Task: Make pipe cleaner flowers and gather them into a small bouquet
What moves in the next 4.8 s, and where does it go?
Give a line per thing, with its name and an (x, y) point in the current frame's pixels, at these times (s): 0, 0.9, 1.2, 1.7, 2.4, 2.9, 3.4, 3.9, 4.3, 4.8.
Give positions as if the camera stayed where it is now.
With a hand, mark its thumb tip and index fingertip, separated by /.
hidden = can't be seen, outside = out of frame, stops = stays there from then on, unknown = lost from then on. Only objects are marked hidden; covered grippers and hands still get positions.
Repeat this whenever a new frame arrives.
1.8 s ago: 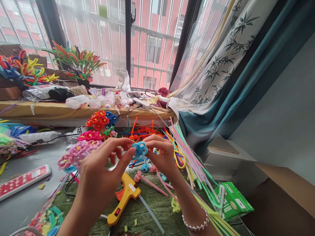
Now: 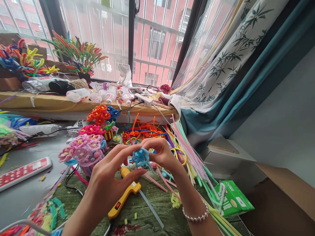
left hand: (142, 167)/(141, 148) (138, 164)/(142, 154) (138, 165)/(142, 154) (138, 164)/(142, 154) (138, 164)/(142, 155) (138, 164)/(142, 154) (138, 163)/(142, 154) (138, 163)/(143, 155) (139, 163)/(142, 153) (139, 163)/(142, 150)

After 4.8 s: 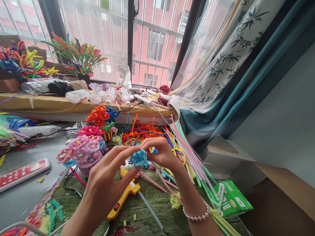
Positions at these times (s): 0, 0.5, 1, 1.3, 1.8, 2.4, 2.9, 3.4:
light blue pipe cleaner flower: (139, 159) (139, 156) (152, 159) (152, 166) (152, 168) (146, 169) (147, 170) (148, 166)
left hand: (138, 164)/(140, 150) (138, 164)/(137, 148) (138, 178)/(137, 170) (135, 206)/(136, 214) (138, 203)/(138, 214) (140, 181)/(140, 185) (138, 182)/(137, 185) (125, 199)/(118, 197)
right hand: (139, 162)/(139, 159) (139, 163)/(138, 157) (151, 171)/(153, 168) (154, 178)/(156, 178) (152, 179)/(151, 181) (143, 178)/(147, 183) (143, 181)/(146, 184) (149, 173)/(147, 176)

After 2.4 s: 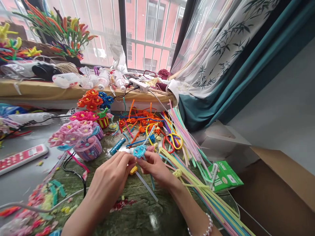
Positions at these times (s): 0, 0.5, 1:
yellow hot glue gun: (132, 170) (132, 170) (124, 168)
left hand: (133, 163)/(133, 166) (131, 163)/(131, 167) (121, 179)/(115, 177)
right hand: (136, 160)/(141, 165) (135, 163)/(140, 166) (142, 155)/(141, 158)

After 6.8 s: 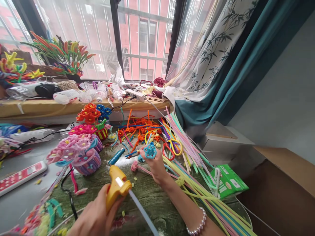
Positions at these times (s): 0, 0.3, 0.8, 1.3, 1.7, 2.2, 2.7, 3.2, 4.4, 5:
light blue pipe cleaner flower: (150, 151) (149, 156) (146, 164) (143, 163) (142, 166) (142, 166) (141, 165) (142, 164) (143, 162) (142, 162)
yellow hot glue gun: (117, 186) (129, 185) (140, 186) stops
left hand: (114, 195)/(113, 182) (123, 202)/(126, 186) (133, 165)/(130, 166) (131, 172)/(131, 171) (138, 173)/(140, 171) (141, 172)/(142, 172) (140, 173)/(141, 172) (138, 172)/(139, 171) (135, 176)/(141, 165) (128, 173)/(129, 162)
right hand: (141, 153)/(142, 155) (137, 156)/(139, 157) (131, 166)/(133, 165) (134, 164)/(135, 170) (135, 158)/(140, 169) (136, 159)/(139, 170) (136, 158)/(141, 170) (136, 158)/(140, 170) (134, 162)/(142, 172) (135, 163)/(137, 172)

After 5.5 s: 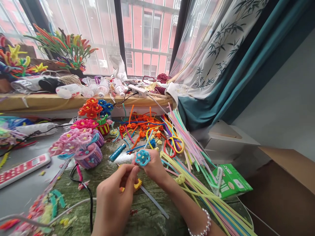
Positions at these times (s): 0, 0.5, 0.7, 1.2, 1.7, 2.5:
light blue pipe cleaner flower: (142, 158) (144, 156) (144, 156) (136, 170) (116, 164) (141, 153)
yellow hot glue gun: (136, 184) (136, 184) (136, 184) (136, 184) (136, 184) (126, 185)
left hand: (140, 170)/(139, 177) (92, 176)/(91, 183) (112, 175)/(117, 164) (130, 172)/(133, 167) (125, 168)/(122, 170) (116, 198)/(119, 197)
right hand: (135, 159)/(141, 168) (133, 157)/(136, 167) (133, 157)/(135, 165) (125, 172)/(122, 168) (122, 175)/(126, 184) (149, 162)/(147, 170)

